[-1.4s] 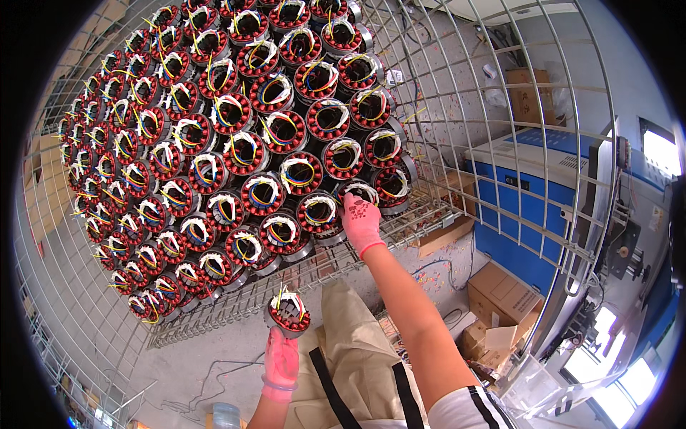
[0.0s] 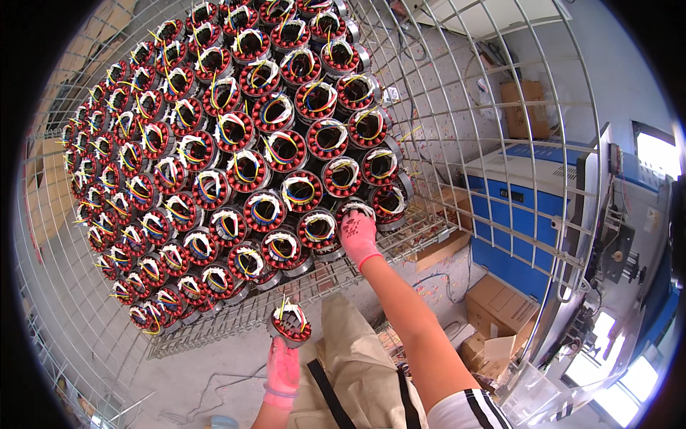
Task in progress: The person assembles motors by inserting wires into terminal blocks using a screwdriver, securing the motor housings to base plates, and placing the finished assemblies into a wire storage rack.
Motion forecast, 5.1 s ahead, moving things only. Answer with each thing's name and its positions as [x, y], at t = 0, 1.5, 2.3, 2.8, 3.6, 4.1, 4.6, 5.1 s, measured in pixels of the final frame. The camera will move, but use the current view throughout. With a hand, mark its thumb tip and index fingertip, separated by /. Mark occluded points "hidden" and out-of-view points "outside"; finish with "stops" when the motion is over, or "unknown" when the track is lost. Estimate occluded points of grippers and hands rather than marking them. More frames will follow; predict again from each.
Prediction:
red wound motor stator with leads: [289, 324] [340, 280] [352, 214] [351, 216] [353, 216] [354, 217] [350, 219] [347, 217]
left hand: [276, 339]/[282, 327] [344, 321]/[323, 295] [361, 356]/[343, 328] [353, 355]/[335, 328] [369, 351]/[349, 323] [365, 348]/[347, 320] [354, 348]/[339, 318] [346, 285]/[335, 254]
right hand: [341, 228]/[349, 220] [347, 301]/[344, 294] [339, 234]/[347, 225] [349, 232]/[360, 194] [344, 233]/[358, 194] [350, 232]/[382, 209] [364, 208]/[375, 223] [362, 204]/[366, 215]

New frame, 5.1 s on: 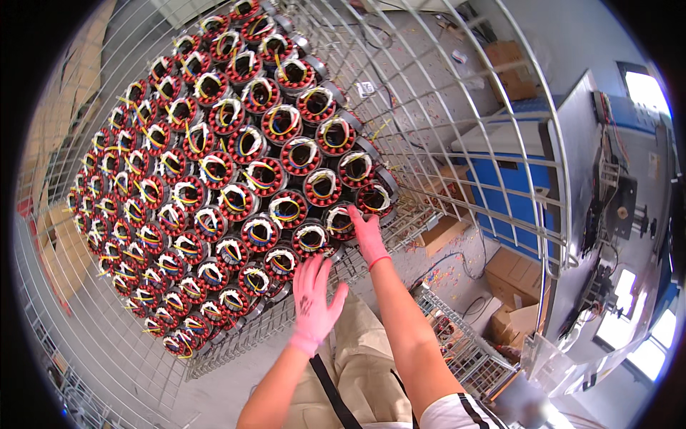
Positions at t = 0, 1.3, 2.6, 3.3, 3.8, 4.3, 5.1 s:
red wound motor stator with leads: hidden hidden [440, 376] [404, 351] [468, 412] [490, 428] [568, 363]
left hand: [343, 287]/[328, 261] [330, 240]/[333, 209] [478, 374]/[490, 362] [476, 369]/[484, 362] [477, 409]/[473, 403] outside [594, 373]/[608, 353]
right hand: [352, 206]/[361, 215] [359, 220]/[362, 212] [426, 396]/[422, 391] [406, 350]/[410, 350] [476, 428]/[482, 418] outside/[509, 423] [585, 377]/[587, 359]

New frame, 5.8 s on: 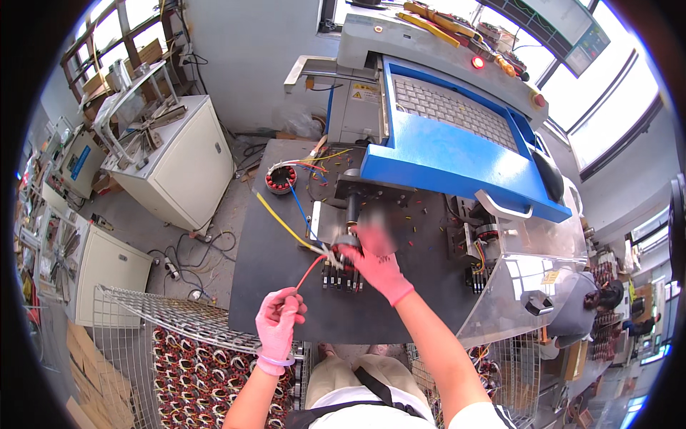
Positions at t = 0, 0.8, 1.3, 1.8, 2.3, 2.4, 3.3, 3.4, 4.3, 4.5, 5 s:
red wound motor stator with leads: [346, 250] [350, 218] stops
clear sliding safety cover: [525, 279] [525, 279] [525, 279] [525, 279] [525, 279] [525, 279] [525, 279] [525, 279] [525, 279] [510, 277] [419, 276]
left hand: [292, 300]/[292, 290] [342, 309]/[338, 290] [337, 311]/[336, 290] [300, 210]/[327, 205] [334, 312]/[330, 286] [333, 312]/[330, 288] [336, 316]/[332, 291] [333, 313]/[326, 287] [311, 302]/[301, 284] [309, 292]/[298, 280] [347, 364]/[337, 356]
right hand: [344, 251]/[354, 232] [340, 256]/[341, 259] [336, 259]/[341, 255] [336, 219]/[324, 240] [341, 254]/[343, 249] [338, 256]/[343, 253] [334, 257]/[334, 258] [338, 261]/[340, 259] [481, 296]/[485, 281] [566, 299]/[571, 293] [491, 333]/[486, 330]

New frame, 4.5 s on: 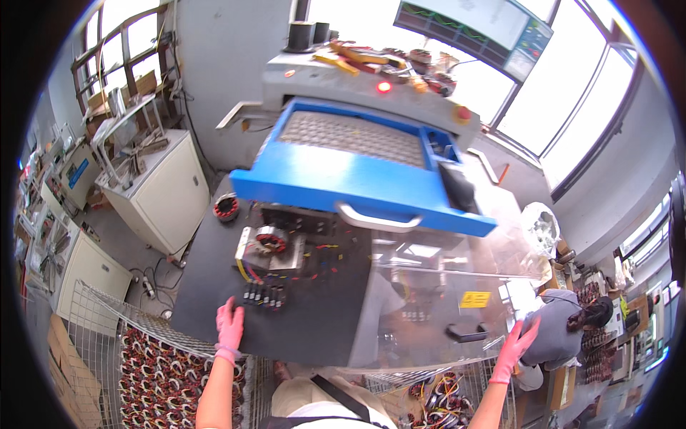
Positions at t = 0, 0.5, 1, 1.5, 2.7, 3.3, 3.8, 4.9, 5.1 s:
red wound motor stator with leads: [414, 260] [414, 260] [414, 260] [414, 260] [395, 406] outside outside [238, 371] [229, 375]
clear sliding safety cover: [450, 306] [338, 300] [239, 282] [246, 292] stops
left hand: [240, 311]/[233, 299] [271, 382]/[265, 375] [379, 380]/[378, 364] [402, 341]/[398, 323] [360, 397]/[386, 379] outside outside outside outside
right hand: [517, 324]/[525, 318] [421, 363]/[417, 360] [324, 372]/[323, 367] [399, 303]/[413, 282] [392, 369]/[379, 361] outside outside [247, 381]/[245, 377] [243, 389]/[238, 382]

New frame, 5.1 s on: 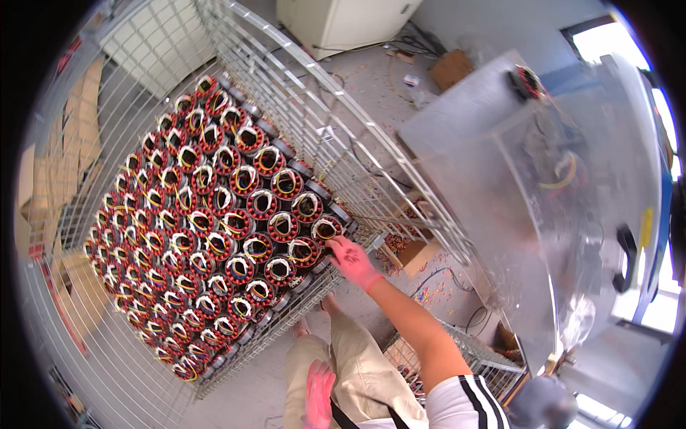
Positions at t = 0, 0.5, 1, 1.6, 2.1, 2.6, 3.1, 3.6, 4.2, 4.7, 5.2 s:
red wound motor stator with leads: hidden hidden [412, 381] [391, 370] [454, 421] outside [535, 408] [568, 381] [582, 285] stops
left hand: [315, 379]/[317, 363] [334, 361]/[332, 342] [467, 368]/[479, 351] [468, 357]/[485, 346] [458, 404]/[463, 385] [428, 409]/[431, 421] [425, 382]/[411, 377] [589, 336]/[582, 337] [574, 299]/[572, 289] [579, 296]/[577, 290] [562, 328]/[566, 318]
right hand: [333, 258]/[332, 246] [449, 389]/[452, 385] [392, 405]/[387, 402] [388, 362]/[388, 363] [447, 419]/[449, 408] outside [543, 401]/[542, 390] [565, 376]/[570, 366] [579, 285]/[588, 276] [583, 284]/[591, 274] [571, 300]/[564, 298]

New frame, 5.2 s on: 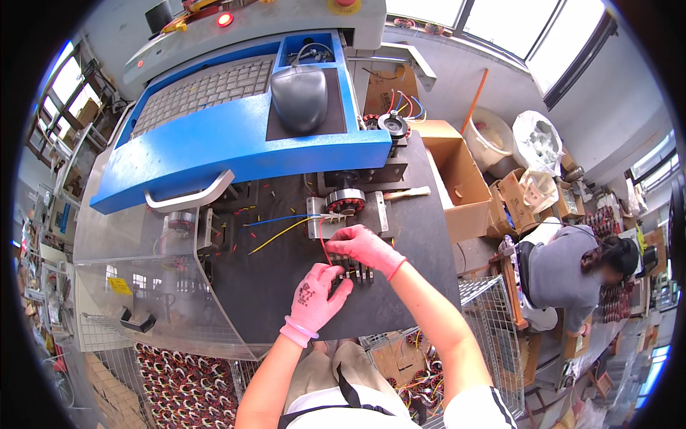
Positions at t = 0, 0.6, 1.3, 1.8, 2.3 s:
left hand: [348, 284]/[341, 271] [354, 304]/[347, 281] [289, 247]/[294, 243] [346, 298]/[339, 276] [346, 306]/[340, 282]
right hand: [330, 248]/[331, 250] [341, 244]/[344, 242] [339, 247]/[341, 244] [335, 242]/[337, 246] [337, 246]/[342, 241]

